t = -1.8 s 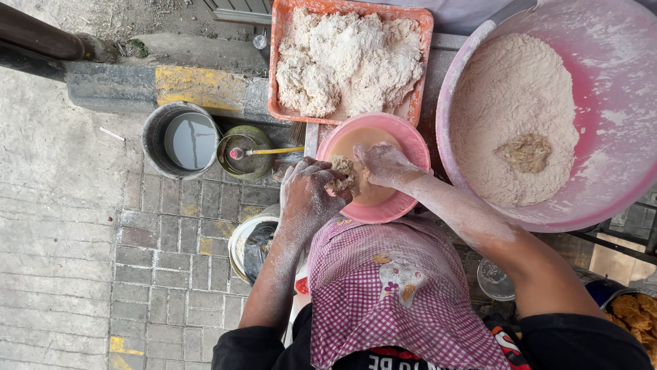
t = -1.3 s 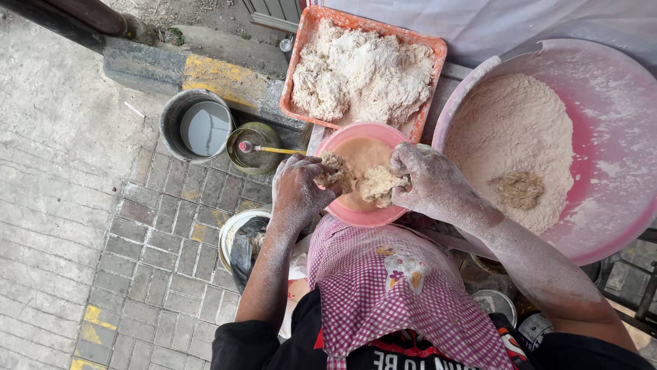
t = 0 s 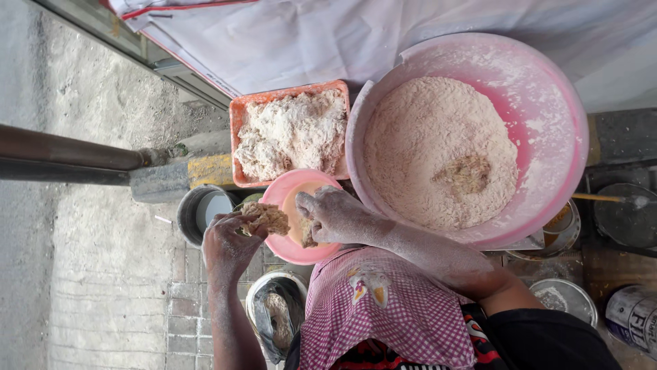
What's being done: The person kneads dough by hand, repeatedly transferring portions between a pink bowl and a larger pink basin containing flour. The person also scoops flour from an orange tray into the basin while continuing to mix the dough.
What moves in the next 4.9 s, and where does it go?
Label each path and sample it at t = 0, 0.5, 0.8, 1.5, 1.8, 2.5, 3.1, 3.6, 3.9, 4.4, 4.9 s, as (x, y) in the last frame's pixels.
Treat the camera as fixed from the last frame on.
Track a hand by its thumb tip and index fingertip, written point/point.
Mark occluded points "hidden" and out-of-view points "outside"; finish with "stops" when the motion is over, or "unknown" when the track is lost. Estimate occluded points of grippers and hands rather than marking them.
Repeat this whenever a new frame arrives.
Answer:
battered chicken piece: (263, 219) (399, 144) (468, 170) (449, 171) stops
battered chicken piece: (308, 232) (319, 240) (313, 235) (301, 224) (297, 227) (306, 221) (304, 219) (301, 218) stops
large coated chicken piece: (261, 156) (261, 156) (261, 156) (261, 156) (261, 156) (261, 156) (261, 156) (261, 156) (261, 156) (257, 156) (228, 126)
left hand: (264, 231)/(254, 217) (400, 159)/(399, 152) (455, 199)/(465, 166) (294, 131)/(289, 128) (284, 124)/(281, 121) (296, 169)/(297, 162) (285, 162)/(283, 140) (247, 121)/(248, 116) (272, 180)/(268, 164) (273, 177)/(268, 174) (250, 136)/(239, 135)
right hand: (316, 236)/(306, 211) (326, 231)/(319, 210) (329, 230)/(326, 212) (316, 231)/(319, 214) (311, 234)/(317, 218) (320, 225)/(321, 210) (318, 224)/(318, 208) stops

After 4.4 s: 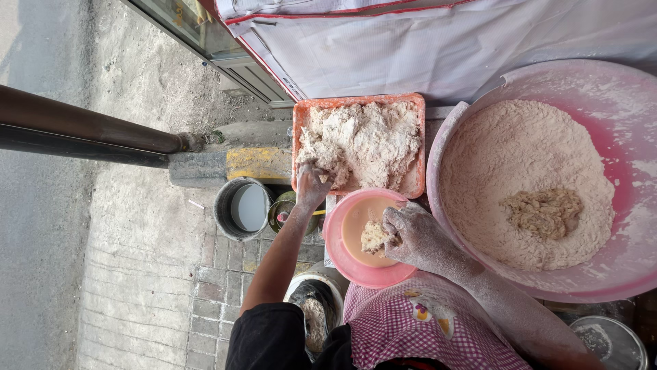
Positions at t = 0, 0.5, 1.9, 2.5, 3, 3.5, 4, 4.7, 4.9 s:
battered chicken piece: (375, 236) (374, 234) (375, 234) (370, 233) (372, 231) (374, 235) (377, 241) (405, 225) (499, 198)
large coated chicken piece: (322, 156) (303, 126) (316, 137) (306, 147) (307, 143) (323, 129) (335, 129) (359, 130) (371, 134)
left hand: (331, 177)/(325, 173) (319, 135)/(305, 132) (304, 139)/(310, 134) (338, 164)/(327, 154) (325, 155)/(324, 148) (320, 146)/(318, 137) (333, 137)/(329, 127) (322, 136)/(320, 129) (318, 148)/(319, 138)
right hand: (390, 242)/(395, 228) (388, 243)/(396, 227) (385, 240)/(395, 226) (384, 240)/(390, 226) (384, 239)/(390, 226) (386, 242)/(394, 229) (388, 243)/(398, 232) (448, 233)/(474, 222) (577, 214)/(619, 203)

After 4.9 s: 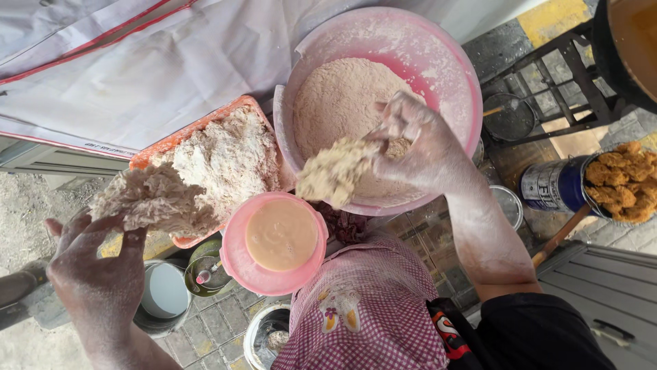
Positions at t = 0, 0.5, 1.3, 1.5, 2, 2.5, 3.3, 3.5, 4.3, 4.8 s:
battered chicken piece: (334, 172) (363, 127) stops
large coated chicken piece: (154, 200) (179, 233) (274, 230) (277, 230) (278, 229) (273, 236) (259, 235) (253, 238) (253, 249) (260, 238)
left hand: (136, 232)/(129, 223) (171, 261)/(161, 257) (278, 236)/(277, 234) (284, 229)/(279, 228) (284, 230)/(279, 226) (273, 250)/(262, 248) (264, 250)/(252, 247) (264, 252)/(250, 249) (263, 261)/(254, 250) (270, 251)/(261, 241)
right hand: (377, 157)/(391, 135) (422, 145)/(428, 120) (411, 166)/(420, 144) (408, 165)/(420, 145) (410, 163)/(421, 147) (413, 163)/(423, 146) (355, 156)/(361, 136) (257, 176)/(247, 155) (260, 156)/(240, 126) (245, 169)/(229, 155)

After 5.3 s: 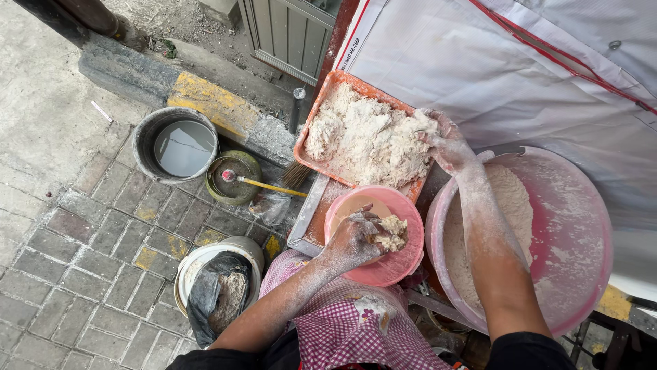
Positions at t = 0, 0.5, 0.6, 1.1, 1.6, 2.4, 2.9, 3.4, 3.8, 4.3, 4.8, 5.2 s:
large coated chicken piece: (390, 233) (391, 236) (392, 237) (393, 236) (390, 236) (394, 235) (392, 234) (390, 234) (387, 235) (373, 234) (354, 229) (348, 220)
ragged coated chicken piece: (416, 139) (405, 153) (407, 154) (417, 154) (420, 152) (442, 139) (422, 155) (430, 154) (427, 151) (420, 152) (425, 210) (373, 233)
left hand: (385, 250)/(389, 235) (384, 251)/(388, 238) (384, 252)/(388, 239) (384, 250)/(391, 235) (383, 251)/(387, 237) (386, 248)/(392, 233) (385, 250)/(389, 234) (382, 250)/(387, 234) (384, 249)/(387, 234) (370, 250)/(368, 234) (351, 240)/(343, 230) (341, 230)/(332, 219)
right hand: (421, 136)/(423, 117) (391, 156)/(421, 136) (402, 153)/(428, 129) (424, 156)/(422, 152) (421, 162)/(434, 147) (465, 136)/(464, 130) (409, 176)/(424, 161) (444, 160)/(443, 149) (450, 151)/(443, 136) (442, 148)/(438, 137) (454, 206)/(442, 187) (380, 234)/(385, 227)

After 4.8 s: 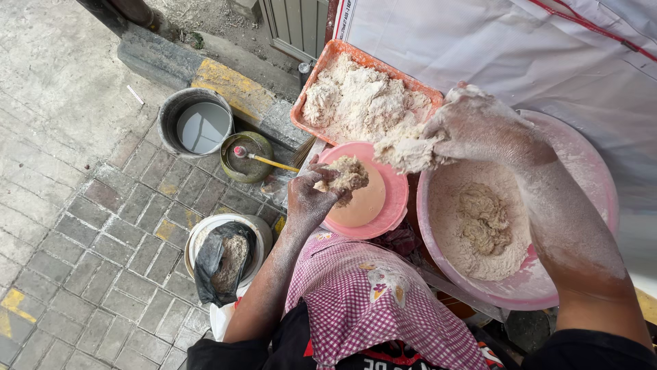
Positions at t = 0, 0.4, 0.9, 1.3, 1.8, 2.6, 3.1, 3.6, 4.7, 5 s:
large coated chicken piece: (345, 177) (340, 169) (339, 172) (340, 169) (338, 165) (327, 166) (324, 166) (325, 166) (471, 194) (471, 194)
ragged coated chicken piece: (409, 151) (366, 186) (352, 204) (356, 198) (366, 194) (366, 208) (360, 198) (353, 208) (371, 217) (357, 208)
left hand: (342, 187)/(334, 177) (333, 178)/(325, 168) (339, 179)/(329, 170) (337, 179)/(327, 168) (333, 178)/(325, 165) (326, 173)/(320, 160) (325, 174)/(321, 163) (332, 173)/(327, 162) (383, 103)/(377, 91) (318, 120)/(318, 105)
right hand: (439, 150)/(428, 135) (373, 189)/(379, 185) (343, 176)/(341, 170) (371, 197)/(374, 182) (385, 204)/(383, 190) (375, 209)/(374, 196) (364, 200)/(365, 187) (362, 208)/(358, 195) (374, 221)/(373, 217) (362, 218)/(362, 211)

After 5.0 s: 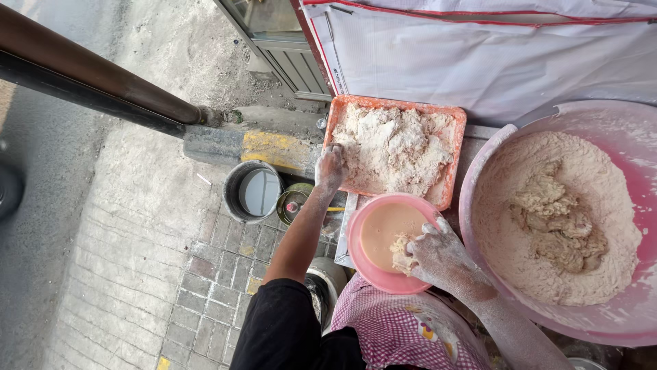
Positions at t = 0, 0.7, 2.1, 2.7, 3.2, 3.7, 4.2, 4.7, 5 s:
ragged coated chicken piece: (403, 254) (401, 247) (399, 249) (402, 246) (400, 245) stops
floured chicken piece: (344, 156) (351, 145) (342, 151) (332, 141) (335, 144) (341, 158) (346, 148) (347, 153) (346, 157)
left hand: (345, 161)/(340, 147) (368, 156)/(345, 141) (355, 165)/(350, 167) (342, 181)/(332, 170) (356, 167)/(347, 161) (373, 196)/(357, 185) (358, 163)/(353, 164) (346, 165)/(341, 163) (354, 176)/(340, 157)

